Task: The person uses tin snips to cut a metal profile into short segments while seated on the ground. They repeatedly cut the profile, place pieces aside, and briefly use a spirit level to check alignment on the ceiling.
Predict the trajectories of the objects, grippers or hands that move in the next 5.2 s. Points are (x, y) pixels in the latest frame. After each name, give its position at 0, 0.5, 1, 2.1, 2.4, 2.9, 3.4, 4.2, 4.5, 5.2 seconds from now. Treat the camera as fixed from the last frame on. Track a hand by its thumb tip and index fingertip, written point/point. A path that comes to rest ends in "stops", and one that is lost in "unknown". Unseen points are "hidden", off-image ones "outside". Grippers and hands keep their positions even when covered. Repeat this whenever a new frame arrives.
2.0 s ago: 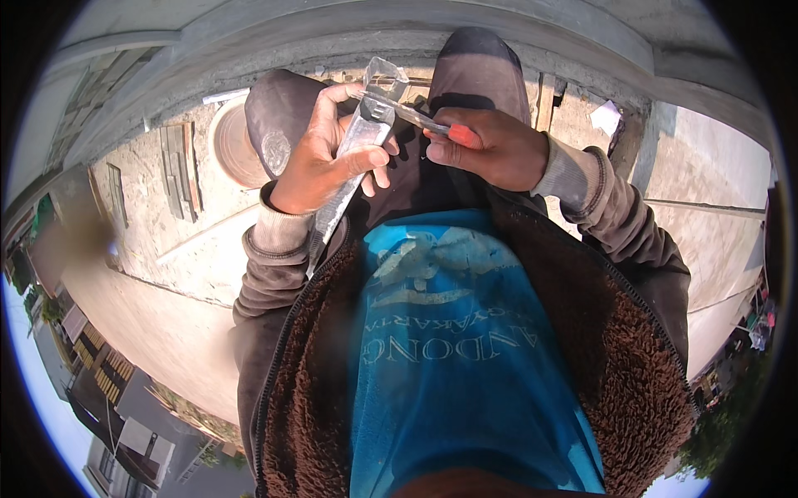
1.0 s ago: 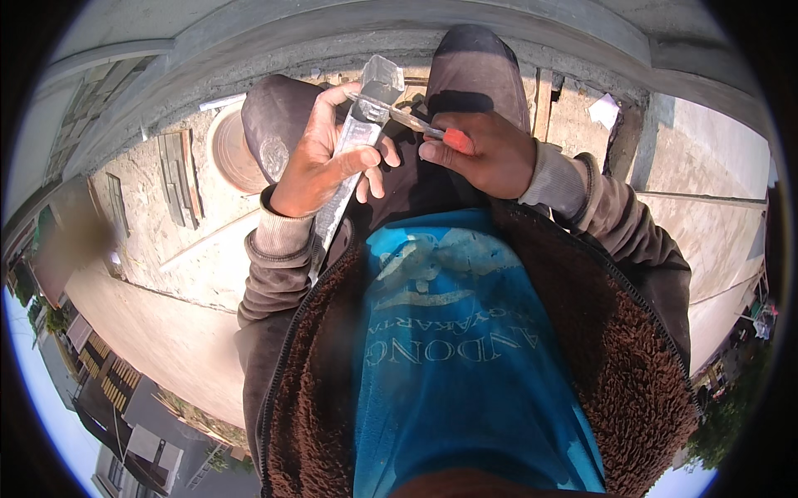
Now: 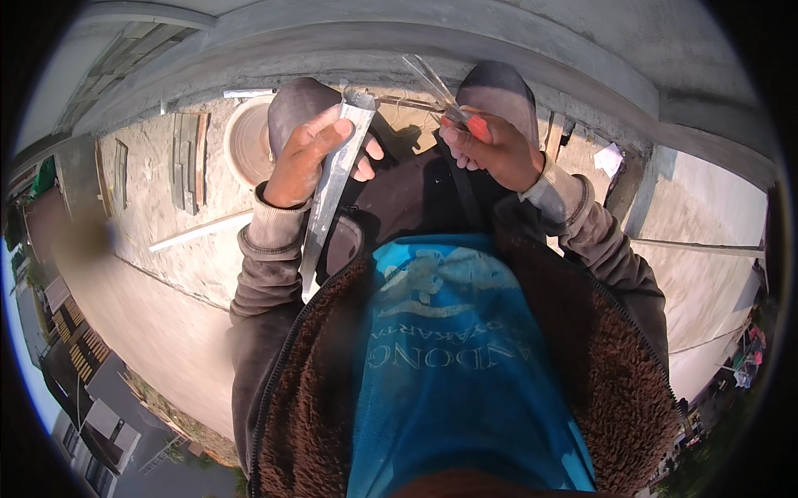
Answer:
silver square metal profile: (334, 174) (376, 102) (409, 107) (352, 160) (359, 158) (334, 165) (350, 162) (130, 122) outside hidden
tin snips with red-orange handles: (455, 110) (461, 70) (467, 48) (436, 155) (432, 159) (425, 171) (420, 165) (458, 92) (516, 112) (506, 120)
left hand: (345, 117)/(368, 117) (396, 112)/(366, 74) (416, 124)/(391, 80) (362, 162)/(342, 125) (369, 162)/(348, 128) (364, 162)/(328, 134) (362, 164)/(339, 131) unknown
right hand: (444, 133)/(445, 143) (406, 106)/(422, 64) (426, 105)/(430, 74) (440, 189)/(465, 157) (427, 182)/(454, 175) (422, 200)/(435, 199) (417, 196)/(434, 183) (438, 110)/(456, 99) (493, 116)/(491, 124) (490, 126)/(488, 132)

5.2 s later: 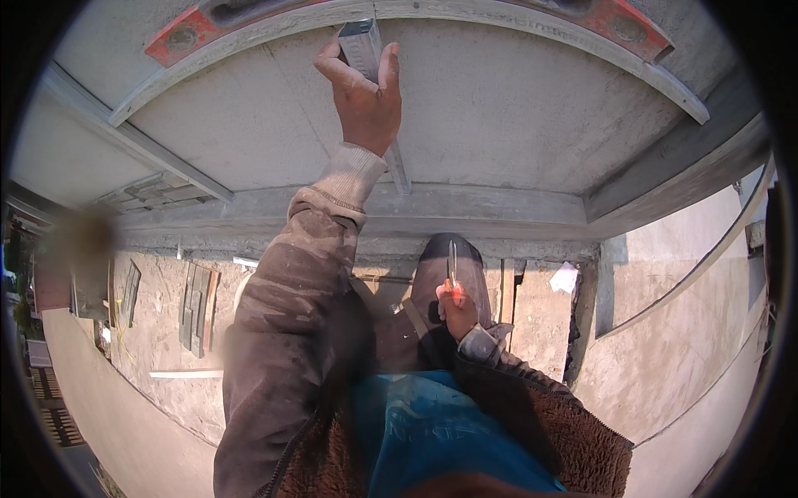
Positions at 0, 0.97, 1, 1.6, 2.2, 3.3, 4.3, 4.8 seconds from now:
silver square metal profile: (365, 65) (387, 74) (386, 75) (366, 71) (339, 284) (358, 303) (353, 310) (350, 314)
tin snips with red-orange handles: (451, 280) (447, 284) (446, 284) (473, 265) (419, 292) (415, 310) (402, 319) (399, 327)
left hand: (393, 50)/(346, 42) (411, 70)/(363, 44) (411, 71)/(363, 46) (402, 78)/(341, 40) (350, 296)/(337, 266) (362, 307)/(356, 283) (355, 318)/(348, 291) (356, 321)/(347, 300)
right hand: (438, 289)/(440, 294) (432, 292)/(436, 296) (432, 293)/(437, 297) (457, 276)/(455, 278) (412, 320)/(432, 297) (409, 331)/(423, 325) (398, 339)/(410, 335) (391, 344)/(402, 338)

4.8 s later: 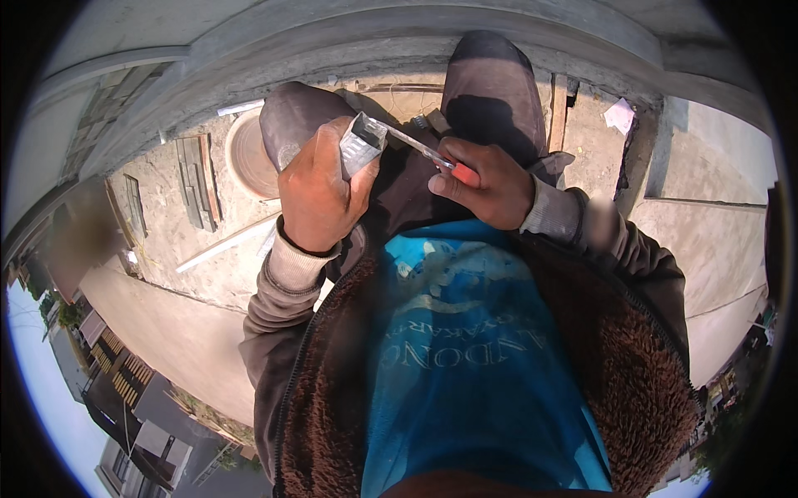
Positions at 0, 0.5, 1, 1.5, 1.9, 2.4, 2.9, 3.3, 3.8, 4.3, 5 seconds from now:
silver square metal profile: (360, 147) (362, 148) (356, 143) (347, 145) (363, 151) (380, 155) (377, 158) (376, 158) (360, 166) stops
tin snips with red-orange handles: (436, 158) (435, 150) (437, 122) (449, 127) (436, 150) (437, 152) (433, 158) (431, 160) (440, 167) (434, 166) (441, 161)
left hand: (372, 155)/(353, 126) (375, 154)/(357, 125) (361, 152)/(339, 124) (369, 146)/(343, 124) (386, 155)/(358, 137) (389, 162)/(366, 139) (388, 165)/(366, 142) (394, 163)/(367, 143) (387, 165)/(354, 141) (377, 167)/(347, 143) (391, 162)/(360, 140)
right hand: (428, 186)/(440, 173) (425, 175)/(447, 159) (454, 144)/(464, 112) (449, 161)/(454, 155) (433, 181)/(442, 171) (437, 183)/(448, 176) (430, 186)/(436, 179) (427, 189)/(435, 179) (434, 200)/(446, 177) (433, 196)/(451, 187) (440, 192)/(449, 178)

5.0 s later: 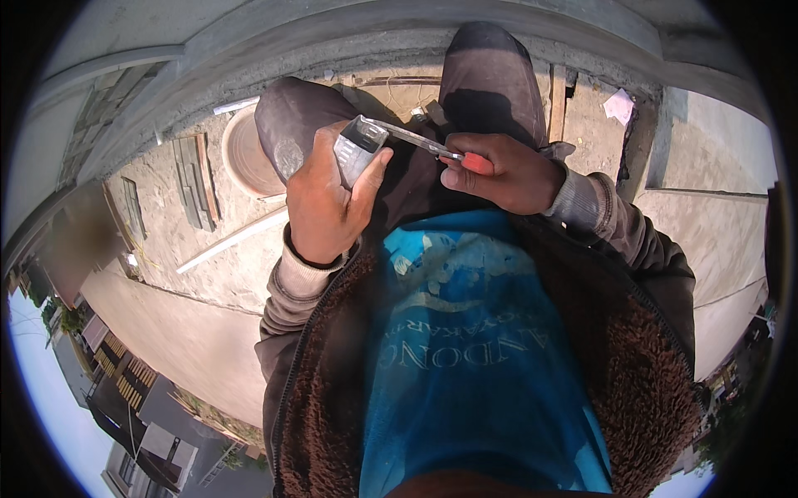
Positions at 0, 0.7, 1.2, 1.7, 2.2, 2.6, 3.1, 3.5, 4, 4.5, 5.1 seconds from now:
silver square metal profile: (358, 152) (331, 187) (354, 193) (329, 187) (352, 154) (368, 161) (365, 175) (361, 176) (370, 179) (365, 176) (348, 177)
tin snips with red-orange handles: (440, 151) (424, 117) (424, 114) (459, 124) (425, 158) (427, 159) (422, 173) (417, 174) (418, 173) (417, 167) (431, 173)
left hand: (389, 152)/(356, 130) (297, 120)/(357, 132) (358, 155)/(388, 136) (340, 130)/(339, 131) (374, 158)/(347, 138) (382, 168)/(359, 143) (379, 179)/(356, 152) (378, 178)/(352, 151) (385, 183)/(359, 153) (387, 182)/(365, 155) (373, 183)/(347, 151)
right hand: (440, 182)/(449, 168) (425, 135)/(443, 88) (425, 129)/(438, 93) (449, 153)/(457, 154) (422, 189)/(428, 190) (425, 188)/(431, 188) (424, 195)/(438, 215) (421, 199)/(431, 217) (420, 207)/(425, 197) (419, 202)/(427, 190) (429, 214)/(438, 185)

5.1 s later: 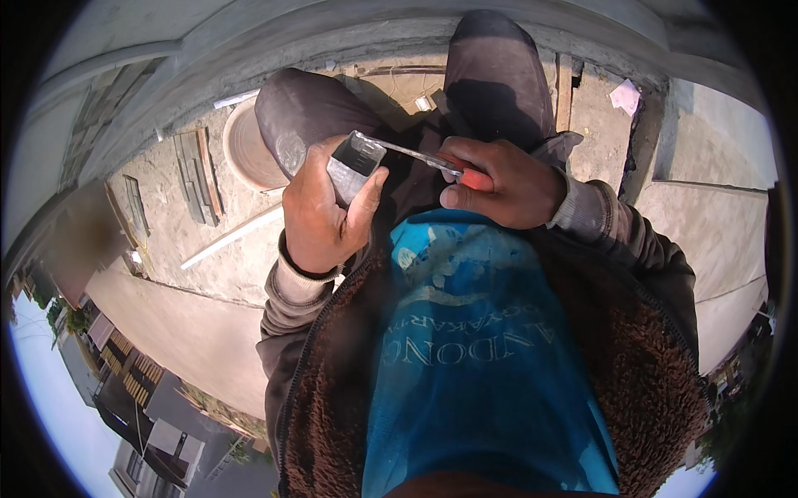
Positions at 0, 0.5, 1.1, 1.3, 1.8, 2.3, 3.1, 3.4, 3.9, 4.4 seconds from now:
silver square metal profile: (353, 168) (366, 168) (361, 166) (361, 164) (358, 167) (376, 166) (378, 175) (375, 169) (378, 194) (374, 202)
tin snips with red-orange handles: (439, 163) (438, 163) (434, 166) (433, 166) (454, 145) (433, 165) (427, 167) (425, 162) (438, 158) (442, 167)
left hand: (380, 174)/(351, 142) (386, 170)/(356, 140) (382, 170)/(354, 142) (381, 168)/(354, 140) (385, 180)/(366, 162) (395, 171)/(368, 143) (393, 181)/(367, 148) (401, 175)/(370, 143) (402, 202)/(392, 155) (397, 222)/(383, 165)
right hand: (438, 206)/(446, 176) (441, 200)/(446, 189) (437, 200)/(441, 194) (433, 203)/(438, 188) (451, 177)/(459, 145) (436, 199)/(438, 200) (438, 197)/(439, 208) (433, 197)/(439, 201) (443, 206)/(444, 136) (446, 214)/(451, 147)

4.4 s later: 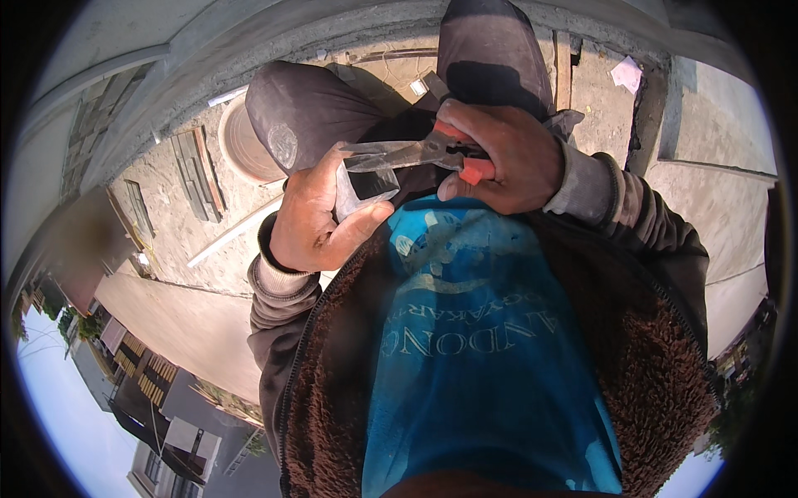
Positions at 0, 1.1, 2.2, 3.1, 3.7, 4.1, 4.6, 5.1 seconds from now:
silver square metal profile: (363, 190) (365, 171) (371, 153) (369, 187) (356, 185) (351, 188) (366, 170) (371, 166)
tin snips with red-orange handles: (434, 151) (436, 138) (422, 137) (439, 152) (435, 150) (428, 156) (418, 158) (418, 153)
left hand: (387, 210)/(370, 151) (386, 202)/(380, 157) (400, 156)/(363, 133) (402, 203)/(378, 160) (385, 207)/(380, 166) (375, 216)/(372, 163) (390, 180)/(356, 141) (387, 179)/(360, 143)
right hand: (440, 199)/(442, 129) (434, 174)/(454, 133) (429, 171)/(436, 170) (447, 210)/(444, 130) (442, 209)/(439, 126) (438, 215)/(440, 146) (429, 202)/(426, 185) (435, 191)/(427, 181)

